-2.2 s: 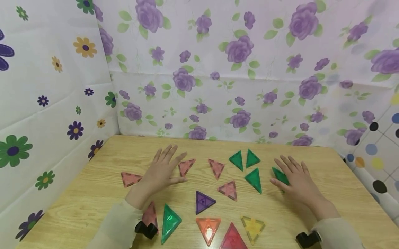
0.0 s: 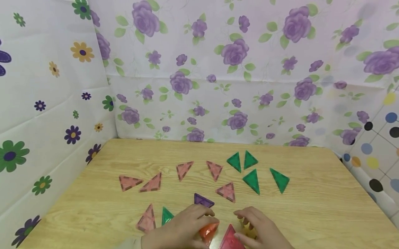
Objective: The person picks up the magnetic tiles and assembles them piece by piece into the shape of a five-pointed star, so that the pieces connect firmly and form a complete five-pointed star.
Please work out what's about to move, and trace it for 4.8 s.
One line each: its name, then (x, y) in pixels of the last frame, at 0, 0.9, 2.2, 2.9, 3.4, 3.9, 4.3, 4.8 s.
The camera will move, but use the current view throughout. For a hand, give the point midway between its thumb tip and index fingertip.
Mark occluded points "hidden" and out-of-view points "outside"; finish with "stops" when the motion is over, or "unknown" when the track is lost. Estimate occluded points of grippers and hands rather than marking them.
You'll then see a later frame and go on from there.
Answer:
orange triangle tile: (209, 232) (210, 232) (216, 235) (216, 233) (216, 227) stops
left hand: (213, 230) (213, 232) (216, 233) (222, 240) (222, 238) stops
right hand: (230, 220) (224, 238) (222, 237) (232, 223) (241, 223) (240, 226) (239, 224) (237, 224)

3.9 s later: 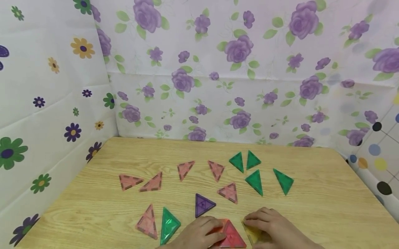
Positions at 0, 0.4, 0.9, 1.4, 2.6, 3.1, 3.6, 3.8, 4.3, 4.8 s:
purple triangle tile: (203, 205) (203, 205) (203, 205) (203, 205) (205, 202) (206, 205) (208, 206) (209, 206) (212, 208) (214, 209)
left hand: (223, 239) (223, 238) (223, 238) (223, 240) (213, 214) (206, 207) (206, 209) (207, 208) (209, 210) (210, 210)
right hand: (242, 229) (242, 227) (239, 226) (236, 228) (234, 235) stops

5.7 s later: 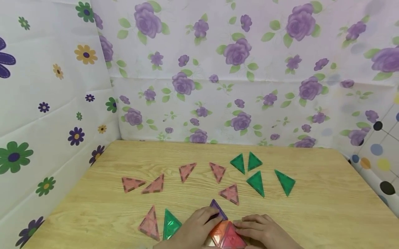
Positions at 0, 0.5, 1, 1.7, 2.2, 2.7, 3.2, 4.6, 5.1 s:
pink equilateral triangle tile: (231, 194) (231, 194) (231, 194) (230, 195) (229, 195) (232, 198) (236, 201) (240, 213) (239, 213)
right hand: (235, 236) (237, 222) (234, 200) (227, 191) (227, 193) (230, 194) (232, 197) (235, 208) (233, 211)

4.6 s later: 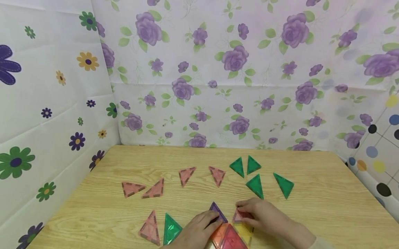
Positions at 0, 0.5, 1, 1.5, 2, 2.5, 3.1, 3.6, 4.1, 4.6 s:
left hand: (220, 233) (220, 232) (220, 232) (220, 232) (220, 232) (220, 230) (211, 208) (196, 185) (187, 179) (184, 177)

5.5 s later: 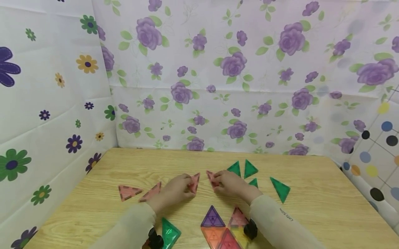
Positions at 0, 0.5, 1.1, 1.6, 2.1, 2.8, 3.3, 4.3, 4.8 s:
left hand: (192, 190) (195, 190) (198, 190) (196, 184) (207, 180) (233, 180) (244, 182) (249, 191) (248, 193)
right hand: (210, 183) (207, 186) (204, 187) (208, 182) (221, 176) (245, 178) (259, 178) (269, 188) (265, 188)

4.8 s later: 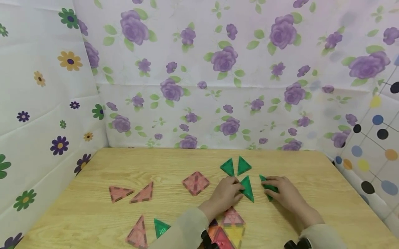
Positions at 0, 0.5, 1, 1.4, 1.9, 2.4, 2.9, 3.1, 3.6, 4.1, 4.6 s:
green triangle tile: (247, 188) (249, 192) (250, 196) stops
green triangle tile: (269, 187) (263, 189) (256, 193) stops
green triangle tile: (243, 166) (243, 166) (243, 166) (243, 166) (243, 166) (243, 166) (243, 166) (243, 166) (242, 166) (237, 167) (236, 170)
left hand: (241, 190) (242, 193) (242, 195) (243, 197) (245, 192) (235, 173) (229, 167) (229, 168) (229, 169) stops
right hand: (258, 185) (254, 186) (252, 189) (252, 191) (251, 189) (249, 177) (244, 165) (243, 164) (240, 164) (236, 167) (234, 170)

